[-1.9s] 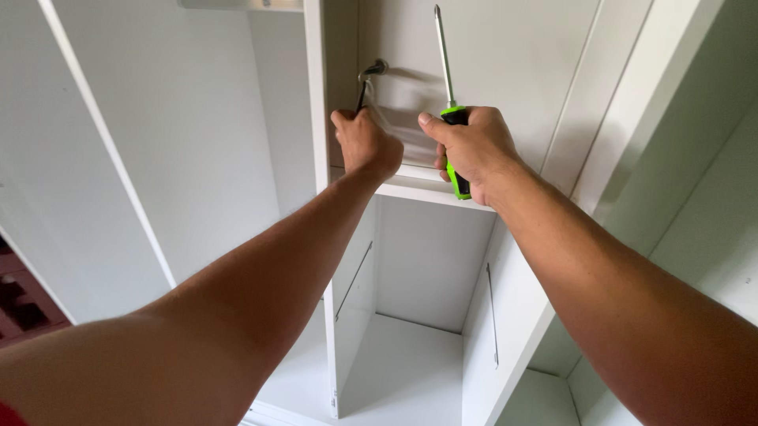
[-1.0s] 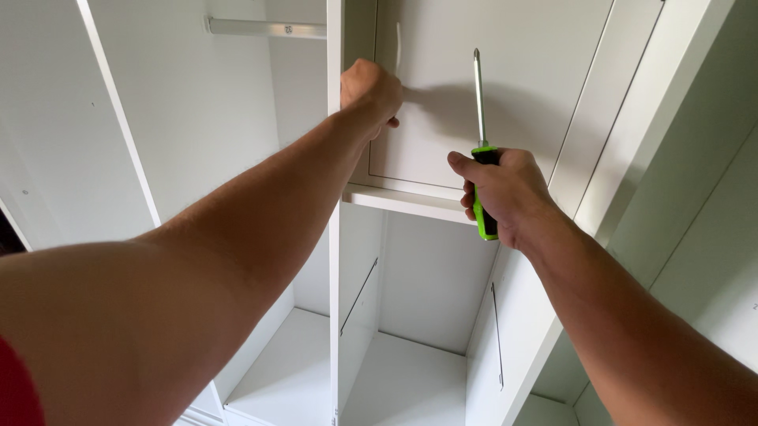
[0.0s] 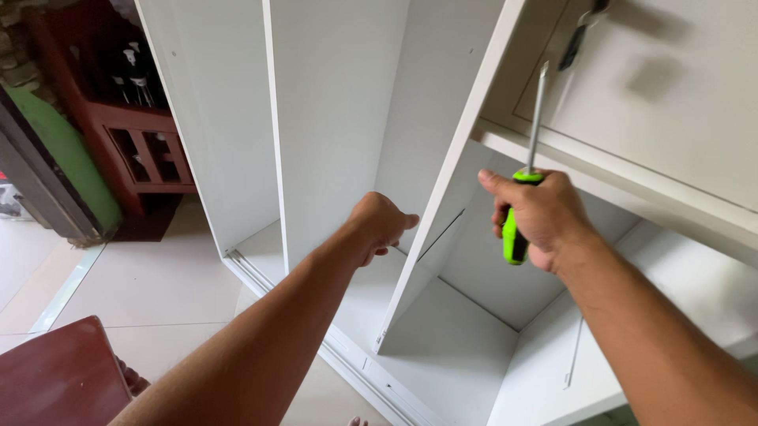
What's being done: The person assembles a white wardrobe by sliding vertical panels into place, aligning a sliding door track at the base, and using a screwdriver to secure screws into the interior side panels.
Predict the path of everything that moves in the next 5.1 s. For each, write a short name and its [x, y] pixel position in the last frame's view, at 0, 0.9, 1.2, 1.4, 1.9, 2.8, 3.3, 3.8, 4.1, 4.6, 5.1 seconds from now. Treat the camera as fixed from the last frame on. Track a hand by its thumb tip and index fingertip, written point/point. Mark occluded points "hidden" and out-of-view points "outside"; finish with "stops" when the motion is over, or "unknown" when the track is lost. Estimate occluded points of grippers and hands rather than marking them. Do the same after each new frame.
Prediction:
green and black screwdriver: [527, 178] [560, 180] [626, 210] [658, 229] [684, 255] [574, 254] [520, 233] [506, 238] [506, 237] [513, 235] [478, 339]
white wardrobe: [450, 189] [499, 196] [547, 220] [573, 236] [596, 250] [497, 210] [464, 211] [461, 212] [460, 214] [475, 220] [459, 217]
left hand: [419, 217]/[397, 241] [494, 243]/[505, 245] [545, 266]/[552, 267] [565, 283]/[571, 282] [583, 299]/[588, 301] [352, 188]/[346, 185] [316, 175]/[312, 174] [303, 175]/[306, 176] [301, 176]/[307, 175] [388, 220]/[379, 220] [502, 211]/[491, 206]
right hand: [483, 176]/[503, 197] [531, 165]/[547, 194] [598, 203]/[610, 226] [626, 219]/[640, 245] [653, 244]/[670, 270] [550, 242]/[570, 268] [499, 228]/[517, 242] [485, 232]/[504, 248] [485, 231]/[504, 249] [492, 229]/[512, 243] [462, 325]/[478, 333]

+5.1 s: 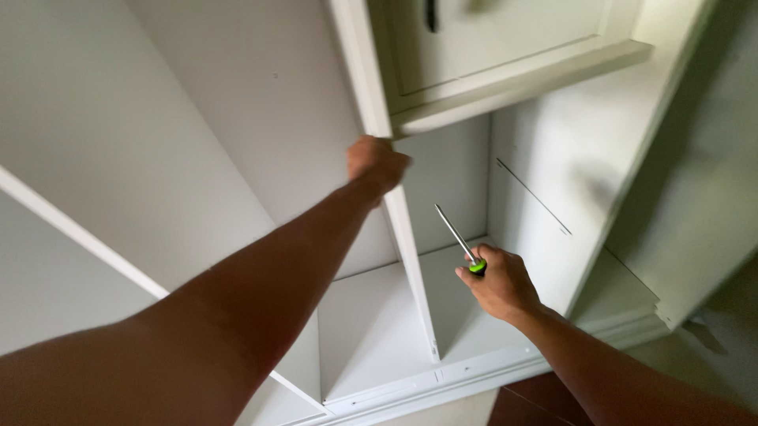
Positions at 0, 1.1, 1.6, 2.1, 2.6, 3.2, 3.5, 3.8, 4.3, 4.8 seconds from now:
green and black screwdriver: [476, 265] [511, 243] [519, 238] [515, 240] [540, 234] [560, 260] [610, 276] [661, 286] [734, 269] outside
white wardrobe: [379, 195] [349, 197] [344, 195] [348, 191] [350, 187] [359, 184] [372, 177] stops
left hand: [404, 162]/[392, 165] [348, 176]/[346, 169] [341, 173]/[335, 163] [338, 171]/[336, 162] [343, 165]/[339, 155] [356, 157]/[351, 152] [362, 153]/[359, 152] [368, 171]/[367, 173] [510, 221]/[503, 225] [581, 158]/[559, 173]
right hand: [458, 269]/[471, 262] [492, 252]/[504, 255] [501, 247]/[513, 251] [498, 252]/[511, 256] [518, 242]/[526, 238] [538, 265]/[547, 271] [586, 280]/[596, 283] [635, 288]/[642, 295] [709, 276]/[714, 279] outside

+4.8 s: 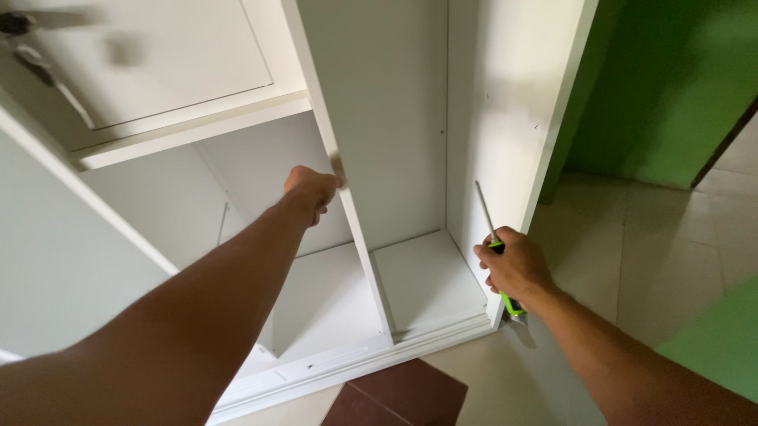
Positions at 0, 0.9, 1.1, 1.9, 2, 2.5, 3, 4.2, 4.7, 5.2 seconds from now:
green and black screwdriver: [496, 244] [480, 205] [485, 203] [466, 226] [457, 234] [396, 301] [320, 365] [324, 373] [348, 356] [424, 313]
white wardrobe: [249, 195] [251, 187] [250, 190] [213, 239] stops
left hand: [340, 181]/[325, 193] [340, 180]/[340, 180] [343, 179]/[344, 179] [343, 310]/[323, 305] [337, 331]/[320, 327] outside outside outside outside [362, 403]/[357, 401]
right hand: [475, 249]/[483, 254] [467, 211]/[474, 215] [472, 210]/[479, 214] [455, 238]/[463, 239] [447, 248]/[454, 249] [385, 318]/[395, 315] [309, 385]/[320, 379] [313, 390]/[323, 387] [338, 373]/[348, 371] [412, 327]/[420, 327]

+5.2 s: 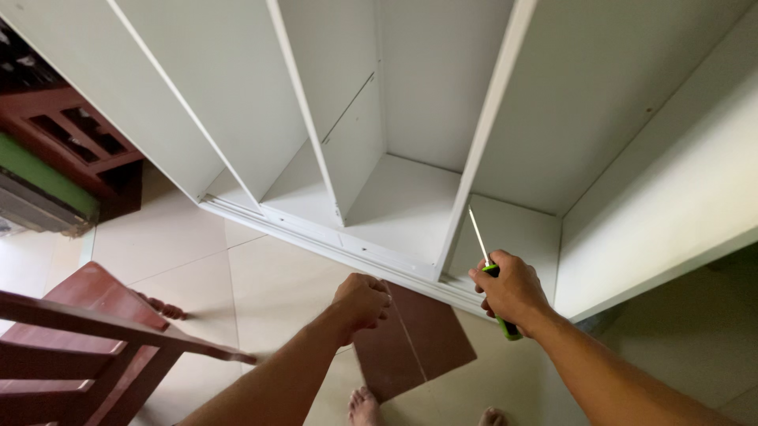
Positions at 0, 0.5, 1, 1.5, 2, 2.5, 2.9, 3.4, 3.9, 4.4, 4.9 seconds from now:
green and black screwdriver: [490, 269] [611, 266] [657, 271] [745, 339] outside outside outside outside outside outside outside
left hand: [389, 299]/[386, 295] [511, 296]/[502, 289] [557, 277]/[544, 270] [625, 260]/[611, 253] outside outside outside outside outside outside outside
right hand: [471, 273]/[478, 278] [588, 269]/[595, 275] [633, 273]/[637, 278] [711, 339]/[720, 344] outside outside outside outside outside outside outside

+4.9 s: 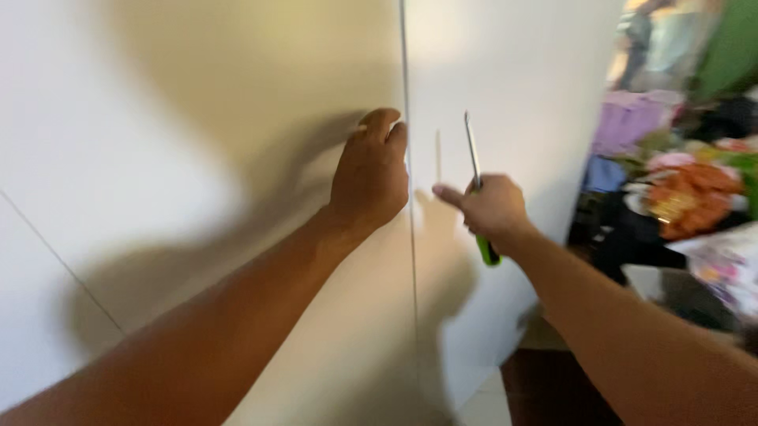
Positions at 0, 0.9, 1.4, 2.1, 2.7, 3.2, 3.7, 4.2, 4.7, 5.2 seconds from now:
green and black screwdriver: [478, 189] [273, 119] [245, 89] [253, 101] [412, 190] [525, 376] [507, 373] [447, 387] [342, 398] [310, 326]
left hand: [392, 161]/[399, 130] [269, 181]/[267, 150] [245, 165]/[245, 126] [219, 196]/[236, 142] [298, 289]/[288, 230] [380, 396]/[371, 329] [384, 412]/[365, 351] outside outside/[86, 383] [130, 354]/[134, 310]
right hand: [435, 191]/[466, 211] [260, 137]/[276, 123] [232, 112]/[254, 99] [245, 117]/[262, 113] [393, 206]/[415, 211] [500, 378]/[521, 388] [479, 379]/[500, 385] [423, 405]/[445, 403] [291, 388]/[332, 425] [286, 272]/[287, 327]

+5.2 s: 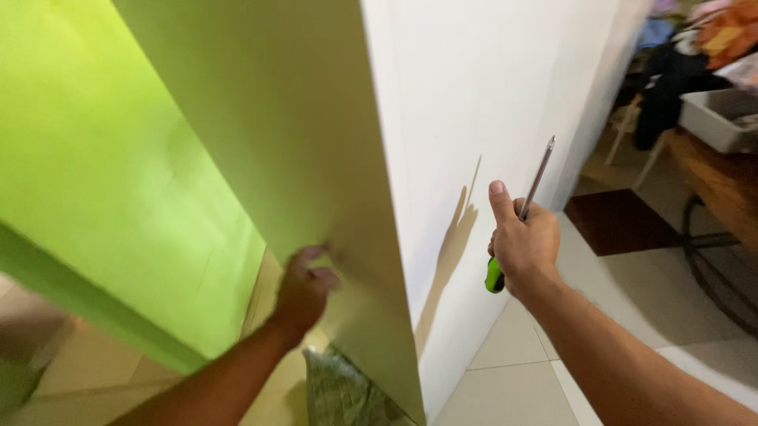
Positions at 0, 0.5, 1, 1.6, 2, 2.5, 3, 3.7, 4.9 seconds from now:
green and black screwdriver: [521, 219] [489, 205] [512, 270] [513, 253] [507, 255] [509, 255] [514, 259] [531, 303] [479, 299]
white wardrobe: [403, 142] [403, 142] [390, 126] [400, 127] [412, 121] [410, 122] [401, 121] [400, 133] [364, 136]
left hand: [336, 278]/[319, 250] [236, 115]/[252, 131] [246, 92]/[275, 111] [271, 89]/[305, 102] [270, 102]/[305, 120] [276, 87]/[308, 113] [279, 76]/[307, 103] [282, 89]/[329, 114] [255, 78]/[296, 120]
right hand: [495, 185]/[498, 225] [480, 182]/[468, 200] [568, 188]/[544, 204] [565, 168]/[541, 189] [558, 165]/[534, 188] [558, 164]/[533, 190] [579, 171]/[550, 197] [567, 196]/[534, 221] [529, 230]/[496, 248]

